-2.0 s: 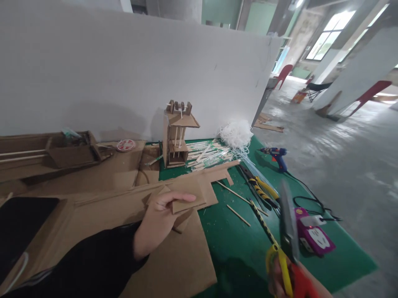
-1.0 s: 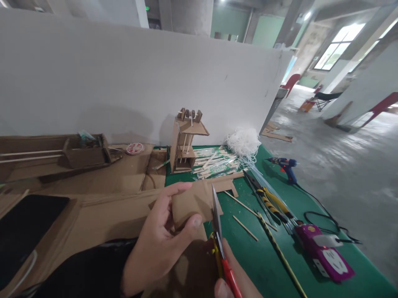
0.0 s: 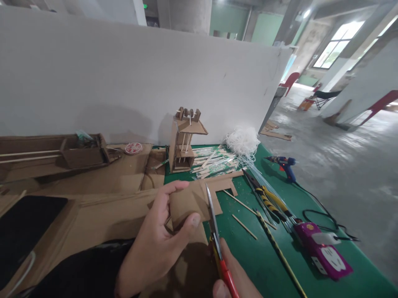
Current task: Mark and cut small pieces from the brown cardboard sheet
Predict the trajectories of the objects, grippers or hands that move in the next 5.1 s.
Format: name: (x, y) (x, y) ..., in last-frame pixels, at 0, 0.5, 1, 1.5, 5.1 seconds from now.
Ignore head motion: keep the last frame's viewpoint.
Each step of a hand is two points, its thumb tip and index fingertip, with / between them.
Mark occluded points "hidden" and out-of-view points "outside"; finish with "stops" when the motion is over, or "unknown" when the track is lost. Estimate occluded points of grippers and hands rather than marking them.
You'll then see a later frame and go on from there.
small brown cardboard square: (189, 206) (189, 205) (190, 206) (193, 211) (196, 216)
left hand: (194, 213)/(183, 187) (193, 213)/(183, 188) (193, 212)/(184, 187) (195, 218)/(188, 193) (197, 224)/(191, 199)

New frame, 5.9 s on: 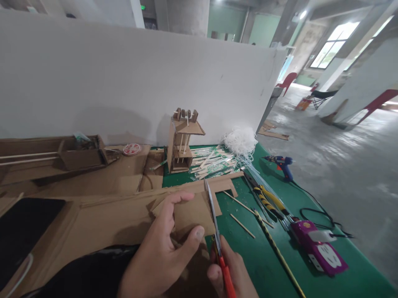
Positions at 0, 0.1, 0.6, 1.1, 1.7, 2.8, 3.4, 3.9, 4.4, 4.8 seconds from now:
scissors with red and yellow handles: (218, 242) (218, 242) (220, 242) (218, 240) (231, 254) (225, 252) stops
small brown cardboard square: (193, 216) (193, 216) (195, 219) (195, 219) (181, 187) (190, 211) (187, 213) stops
left hand: (195, 224)/(189, 199) (195, 225)/(190, 199) (197, 227)/(192, 202) (197, 226)/(191, 202) (183, 190)/(176, 174) (196, 213)/(203, 205) (180, 190)/(180, 192) (85, 139)/(74, 141) (177, 227)/(176, 218) (182, 228)/(181, 218)
right hand: (207, 271)/(207, 263) (208, 269)/(207, 261) (209, 268)/(205, 256) (206, 261)/(209, 262) (236, 266)/(241, 258) (237, 218)/(235, 222) (216, 228)/(216, 228) (216, 225)/(216, 228) (220, 216)/(219, 220) (220, 217)/(218, 220)

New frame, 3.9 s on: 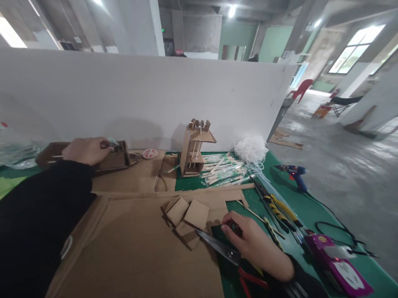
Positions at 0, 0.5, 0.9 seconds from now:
left hand: (118, 143)/(109, 144) (189, 224)/(189, 217) (193, 227)/(193, 218)
right hand: (225, 226)/(225, 229) (230, 219)/(228, 223) (229, 219)/(227, 223)

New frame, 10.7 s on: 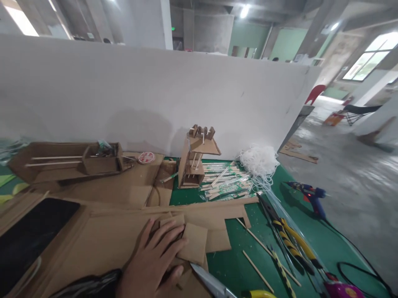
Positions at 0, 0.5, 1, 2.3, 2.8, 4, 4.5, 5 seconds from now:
scissors with red and yellow handles: (229, 294) (229, 294) hidden (234, 245) stops
small brown cardboard square: (193, 243) (193, 243) (187, 240) (191, 263) (193, 265) (197, 270) (196, 270) (193, 255)
left hand: (178, 260)/(189, 242) (177, 262)/(182, 251) (175, 260)/(174, 245) (173, 284)/(179, 280) (180, 284)/(186, 271) (183, 297)/(190, 255) (183, 295)/(189, 253) (181, 278)/(182, 237)

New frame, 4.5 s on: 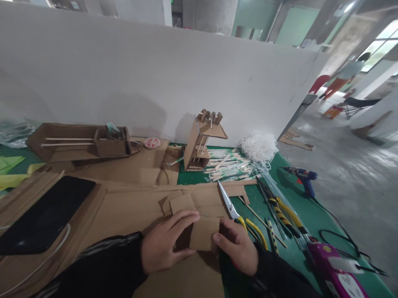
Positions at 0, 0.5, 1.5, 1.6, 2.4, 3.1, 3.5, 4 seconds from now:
small brown cardboard square: (204, 233) (201, 223) (203, 220) (203, 221) (205, 229) stops
left hand: (195, 250)/(199, 219) (192, 238)/(192, 208) (187, 225)/(188, 216) (187, 224)/(188, 216) (182, 234)/(189, 237) (184, 237)/(197, 227) (185, 240)/(198, 228) (186, 240)/(197, 228)
right hand: (214, 235)/(211, 236) (214, 237)/(214, 216) (216, 230)/(214, 219) (215, 231)/(213, 219) (223, 236)/(217, 222) (220, 237)/(215, 224) stops

